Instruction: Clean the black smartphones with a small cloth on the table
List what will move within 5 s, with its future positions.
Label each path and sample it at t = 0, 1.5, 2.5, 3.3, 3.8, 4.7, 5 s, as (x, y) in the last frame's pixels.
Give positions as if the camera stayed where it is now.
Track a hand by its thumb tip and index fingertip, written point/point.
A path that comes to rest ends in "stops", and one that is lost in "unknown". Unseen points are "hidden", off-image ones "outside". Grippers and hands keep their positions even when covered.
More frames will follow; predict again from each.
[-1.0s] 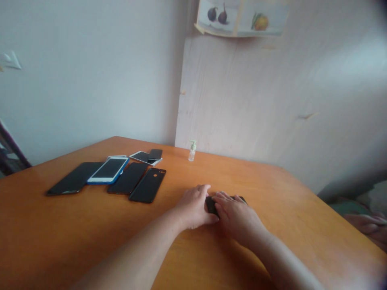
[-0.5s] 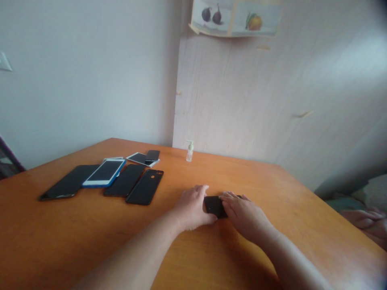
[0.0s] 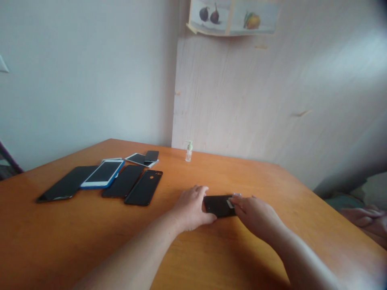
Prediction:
black smartphone with white sticker: (223, 206) (222, 196) (222, 198) (221, 199) (219, 198) (225, 197) (223, 199)
small white cloth: (236, 196) (244, 187) (244, 188) (241, 188) (237, 188) (226, 196) (233, 194)
left hand: (214, 219)/(210, 192) (210, 200)/(207, 193) (213, 202)/(210, 205) (212, 202)/(210, 204) (213, 202)/(211, 203) (216, 205)/(214, 208) (215, 205)/(213, 209)
right hand: (237, 207)/(231, 208) (244, 182)/(246, 187) (239, 187)/(242, 190) (239, 185)/(242, 190) (235, 187)/(237, 190) (223, 193)/(228, 198) (227, 192)/(231, 196)

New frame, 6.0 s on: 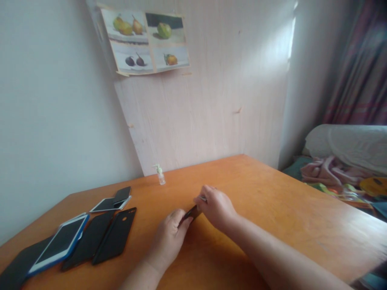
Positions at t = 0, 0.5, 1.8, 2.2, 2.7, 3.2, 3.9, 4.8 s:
black smartphone with white sticker: (195, 210) (197, 209) (196, 207) (195, 207) (192, 206) (187, 207) (187, 210) (191, 213)
small white cloth: (203, 198) (216, 188) (214, 194) (213, 190) (209, 195) (200, 196) (196, 202) (197, 201)
left hand: (189, 219)/(189, 224) (189, 218)/(188, 225) (187, 216)/(184, 223) (186, 215)/(183, 222) (185, 214)/(182, 221) (181, 214)/(179, 212) (189, 223)/(178, 223) (192, 229)/(184, 215)
right hand: (199, 199)/(203, 201) (210, 187)/(215, 191) (214, 191)/(217, 195) (213, 189)/(212, 194) (212, 195)/(209, 197) (202, 200)/(203, 206) (200, 204)/(199, 209) (199, 213)/(195, 205)

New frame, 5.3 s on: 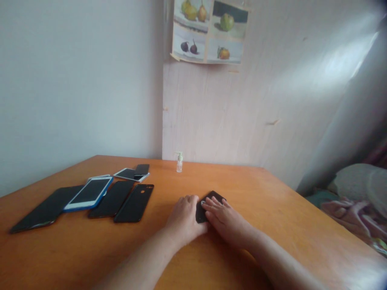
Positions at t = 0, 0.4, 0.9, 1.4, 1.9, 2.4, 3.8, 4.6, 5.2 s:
small white cloth: (204, 203) (202, 201) (208, 201) (214, 201) hidden hidden (214, 205) (213, 210) (215, 210)
left hand: (204, 221)/(200, 206) (204, 222)/(200, 199) (203, 220)/(199, 196) (204, 219)/(199, 205) (202, 219)/(199, 207) (211, 226)/(206, 209) (209, 225)/(206, 206) (205, 223)/(201, 204) (206, 221)/(199, 203)
right hand: (209, 212)/(203, 204) (207, 209)/(201, 202) (207, 219)/(197, 212) (219, 216)/(211, 208) (231, 204)/(224, 203) (226, 197)/(222, 193) (218, 207)/(215, 212) (217, 213)/(216, 219) (216, 214)/(214, 218)

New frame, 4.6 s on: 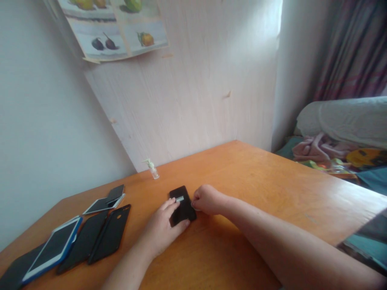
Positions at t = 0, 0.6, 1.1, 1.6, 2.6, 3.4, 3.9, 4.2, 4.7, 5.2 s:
black smartphone with white sticker: (182, 205) (179, 205) (181, 212) (183, 215) (184, 212) (185, 214) (185, 212) (185, 211) stops
small white cloth: (193, 204) (195, 203) (196, 203) (199, 196) (199, 204) (194, 198) (193, 196) (193, 195) hidden hidden
left hand: (186, 221)/(181, 203) (187, 218)/(179, 203) (170, 220)/(177, 211) (185, 225)/(180, 203) (189, 221)/(181, 207) (179, 234)/(176, 213) (182, 227)/(180, 210) (185, 226)/(181, 210) (188, 226)/(182, 209) (190, 225)/(182, 204)
right hand: (197, 205)/(198, 210) (196, 207)/(196, 210) (198, 203)/(200, 205) (203, 199)/(200, 200) (204, 207)/(204, 211) (199, 198)/(198, 201) (197, 200)/(198, 204) (198, 202)/(197, 205) (198, 201)/(192, 201) (192, 209)/(184, 207)

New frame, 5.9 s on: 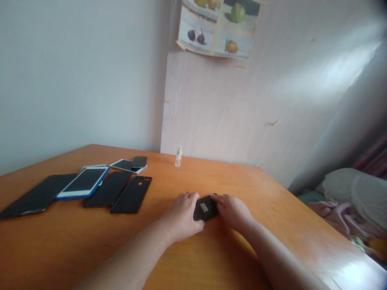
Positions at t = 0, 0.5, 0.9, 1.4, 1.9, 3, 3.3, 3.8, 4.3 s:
left hand: (201, 221)/(201, 205) (201, 220)/(201, 204) (201, 219)/(201, 204) (202, 221)/(202, 206) (203, 222)/(202, 205) (196, 223)/(191, 211) (195, 221)/(192, 204) (195, 219)/(193, 194) (195, 220)/(193, 197)
right hand: (219, 204)/(210, 199) (220, 208)/(215, 208) (221, 208)/(216, 209) (218, 211)/(214, 213) (217, 199)/(219, 203) (218, 202)/(213, 203) (205, 210)/(200, 204) (203, 210)/(195, 201) (208, 201)/(204, 194)

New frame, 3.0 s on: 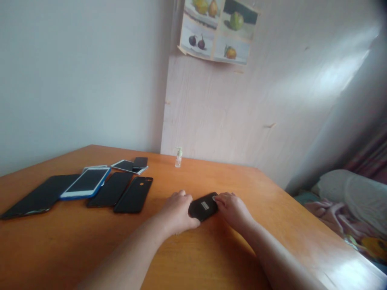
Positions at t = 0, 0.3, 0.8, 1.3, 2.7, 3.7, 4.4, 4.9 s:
left hand: (197, 222)/(192, 211) (195, 220)/(193, 205) (196, 219)/(193, 194) (196, 220)/(193, 197) (197, 221)/(193, 210) (196, 219)/(194, 201) (197, 220)/(195, 196) (196, 220)/(195, 200)
right hand: (218, 202)/(213, 203) (205, 210)/(200, 204) (203, 210)/(196, 201) (209, 201)/(205, 195) (224, 210)/(217, 206) (208, 217)/(197, 210) (205, 203)/(201, 196) (211, 203)/(206, 195)

